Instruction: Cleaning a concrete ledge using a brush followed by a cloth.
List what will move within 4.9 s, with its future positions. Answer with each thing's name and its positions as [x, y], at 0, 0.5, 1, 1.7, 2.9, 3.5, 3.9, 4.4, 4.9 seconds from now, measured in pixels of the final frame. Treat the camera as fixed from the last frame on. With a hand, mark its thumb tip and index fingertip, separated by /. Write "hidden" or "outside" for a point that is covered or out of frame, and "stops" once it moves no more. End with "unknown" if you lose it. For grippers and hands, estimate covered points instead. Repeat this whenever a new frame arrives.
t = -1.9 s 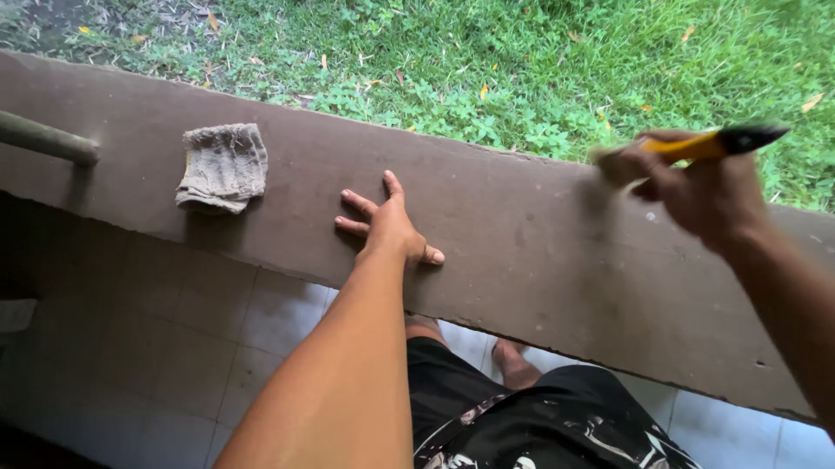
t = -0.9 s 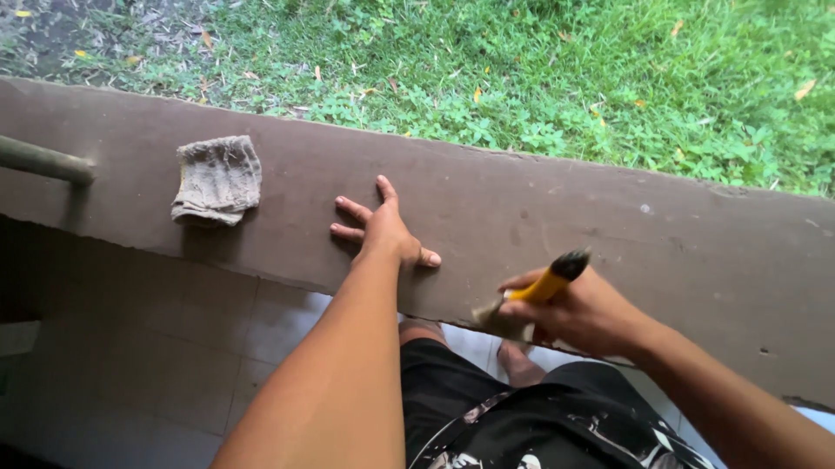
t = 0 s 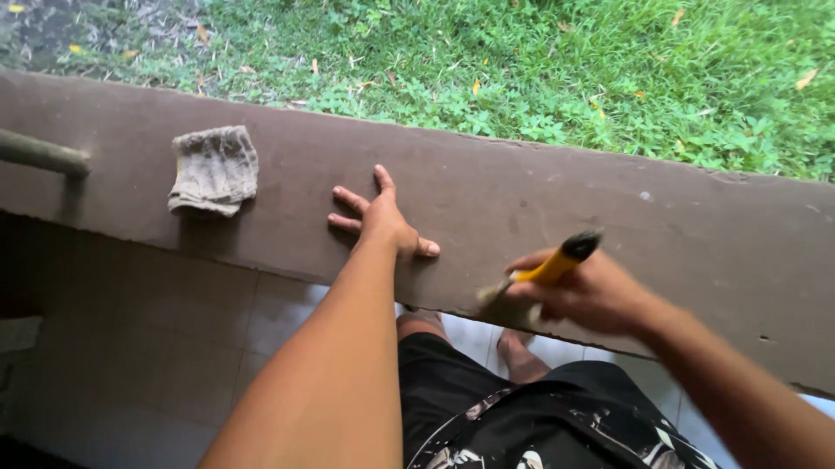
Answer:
yellow-handled paintbrush: [545, 270] [649, 154] [539, 179] [537, 169] [503, 262] [574, 193] [598, 209] [558, 285] [794, 162]
left hand: [448, 245]/[375, 167] [446, 250]/[379, 177] [410, 249]/[374, 167] [433, 233]/[392, 145] [433, 233]/[395, 150] [397, 248]/[378, 169] [469, 268]/[437, 197] [478, 269]/[437, 190] [479, 268]/[436, 188]
right hand: [512, 291]/[510, 276] [590, 173]/[573, 172] [524, 194]/[510, 193] [508, 185]/[507, 185] [478, 278]/[476, 265] [539, 204]/[532, 204] [565, 218]/[557, 211] [529, 300]/[520, 285] [746, 157]/[745, 141]

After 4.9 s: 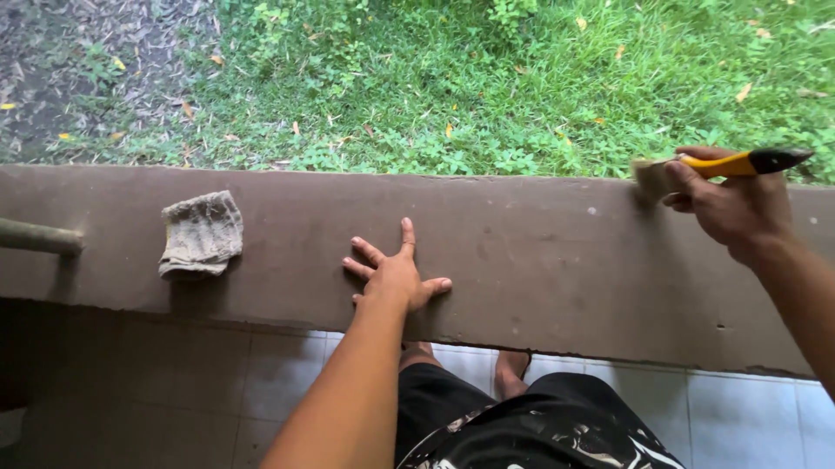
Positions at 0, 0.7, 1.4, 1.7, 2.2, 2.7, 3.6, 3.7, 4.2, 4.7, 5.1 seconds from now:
yellow-handled paintbrush: [715, 167] [560, 184] [492, 228] [556, 155] [418, 274] [502, 171] [446, 205] [423, 256] [493, 131] [448, 255] [490, 148]
left hand: [451, 289]/[405, 218] [404, 279]/[386, 237] [332, 278]/[315, 254] [328, 268]/[315, 252] [348, 235]/[347, 259] [358, 234]/[363, 267] [370, 230]/[373, 265] [373, 231]/[376, 265] [371, 231]/[374, 266] [370, 232]/[373, 266] [357, 234]/[361, 266]
right hand: [674, 166]/[672, 152] [528, 196]/[524, 183] [473, 246]/[465, 235] [523, 166]/[519, 157] [397, 293]/[400, 283] [473, 184]/[472, 183] [426, 222]/[426, 221] [402, 269]/[402, 262] [466, 143]/[469, 134] [428, 273]/[427, 266] [464, 156]/[465, 148]

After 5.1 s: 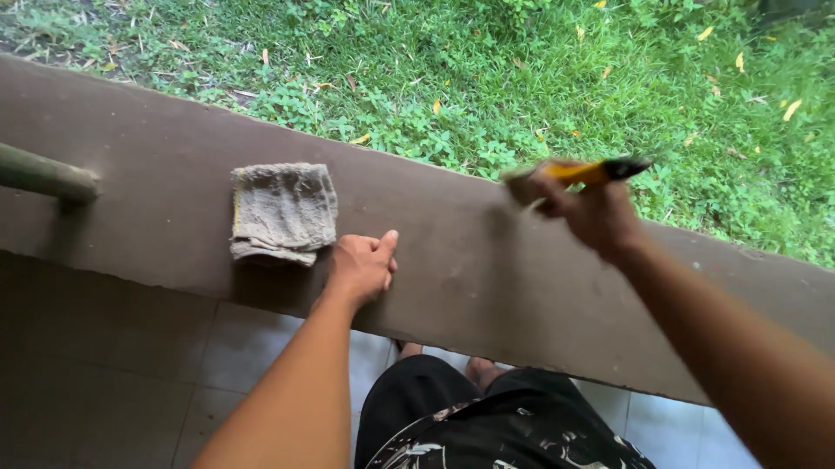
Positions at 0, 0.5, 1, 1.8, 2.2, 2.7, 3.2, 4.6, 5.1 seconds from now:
yellow-handled paintbrush: [575, 175] [535, 236] [519, 341] [594, 350] [752, 257] [636, 352] [598, 324] [676, 322] [731, 341]
left hand: [395, 234]/[391, 271] [361, 257]/[361, 285] [375, 309]/[356, 311] [479, 287]/[455, 289] [522, 274]/[494, 276] [489, 292]/[461, 296] [421, 311]/[403, 318] [515, 237]/[516, 202] [574, 278]/[576, 251]
right hand: [545, 177]/[541, 167] [506, 244]/[498, 237] [491, 354]/[479, 338] [561, 350]/[546, 328] [681, 253]/[665, 249] [600, 361]/[579, 344] [550, 325]/[532, 315] [662, 319]/[654, 317] [723, 339]/[719, 332]

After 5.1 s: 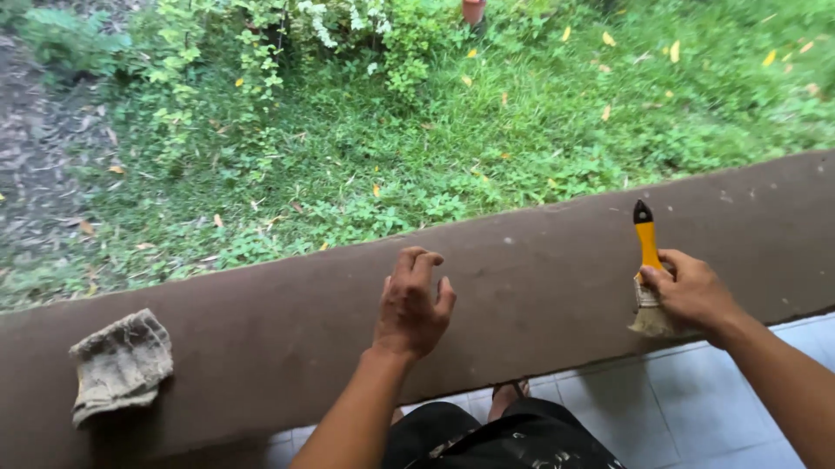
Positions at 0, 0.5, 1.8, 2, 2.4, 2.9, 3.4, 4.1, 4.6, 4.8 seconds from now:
yellow-handled paintbrush: [648, 267] [655, 264] hidden hidden [670, 302] stops
folded grey cloth: [121, 365] [121, 365] [149, 358] [167, 359] [260, 325] [398, 330] [424, 404] [350, 316] [323, 281] [337, 317]
left hand: [445, 281]/[437, 258] [471, 286]/[462, 265] [172, 360]/[151, 375] [195, 350]/[208, 361] [321, 310]/[329, 303] [434, 335]/[428, 323] [435, 420]/[391, 375] [392, 341]/[359, 301] [366, 301]/[334, 268] [383, 337]/[347, 297]
right hand: [645, 268]/[646, 262] [639, 269]/[650, 246] [225, 394]/[218, 365] [232, 395]/[224, 361] [336, 348]/[300, 291] [460, 343]/[426, 307] [472, 405]/[424, 379] [396, 342]/[365, 304] [375, 314]/[339, 270] [388, 347]/[351, 303]

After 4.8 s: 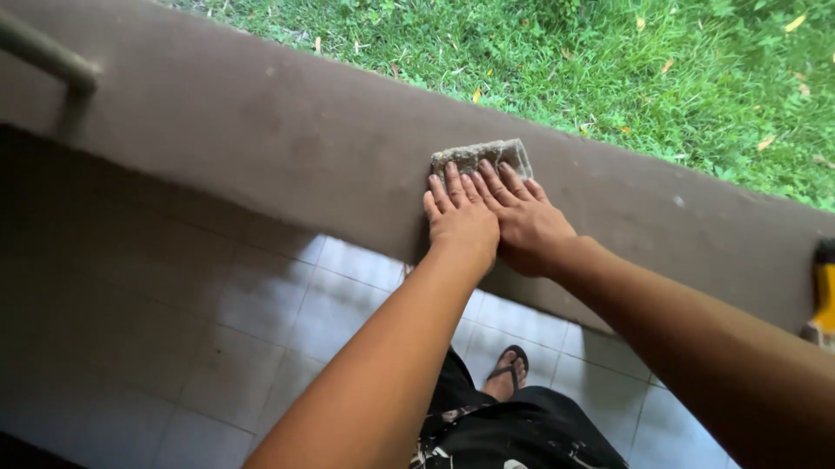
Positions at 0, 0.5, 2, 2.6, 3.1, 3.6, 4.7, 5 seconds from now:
folded grey cloth: [481, 173] [497, 260] [494, 269] [460, 146] [485, 221] [502, 260] [506, 256] [519, 275]
left hand: [480, 230]/[464, 175] [492, 317]/[478, 259] [502, 345]/[475, 267] [456, 211]/[441, 146] [484, 276]/[466, 219] [512, 330]/[483, 258] [513, 330]/[487, 253] [523, 351]/[500, 271]
right hand: [486, 240]/[472, 179] [504, 321]/[484, 265] [502, 335]/[483, 273] [465, 209]/[449, 149] [491, 285]/[477, 225] [507, 323]/[488, 262] [513, 322]/[498, 265] [522, 345]/[508, 280]

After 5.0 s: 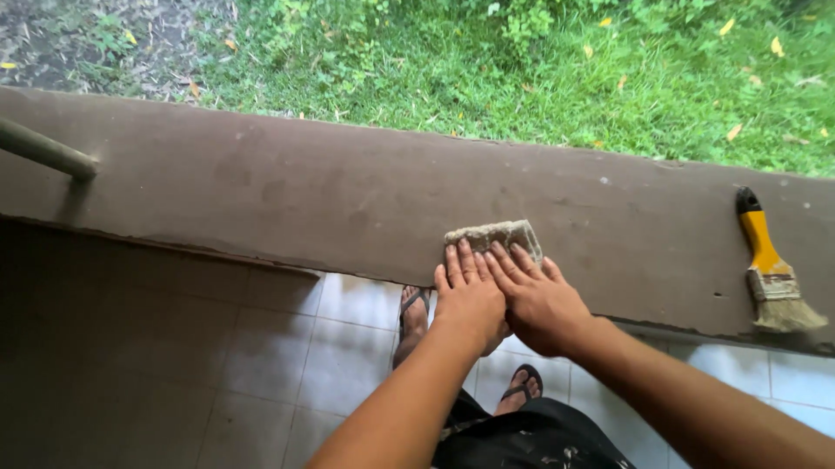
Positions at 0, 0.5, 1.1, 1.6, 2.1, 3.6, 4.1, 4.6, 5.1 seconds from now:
folded grey cloth: [493, 251] [484, 148] [468, 236] [415, 168] [408, 138] [494, 144] [555, 248] [544, 145] [560, 188]
left hand: [508, 321]/[476, 251] [490, 206]/[468, 145] [480, 303]/[451, 239] [415, 219]/[399, 172] [426, 198]/[394, 142] [497, 210]/[478, 148] [560, 315]/[541, 249] [528, 176]/[530, 140] [552, 237]/[542, 190]
right hand: [506, 315]/[483, 257] [495, 203]/[477, 151] [482, 302]/[461, 243] [429, 220]/[407, 173] [426, 196]/[400, 146] [495, 212]/[485, 151] [557, 321]/[547, 255] [544, 207]/[533, 148] [559, 256]/[551, 194]

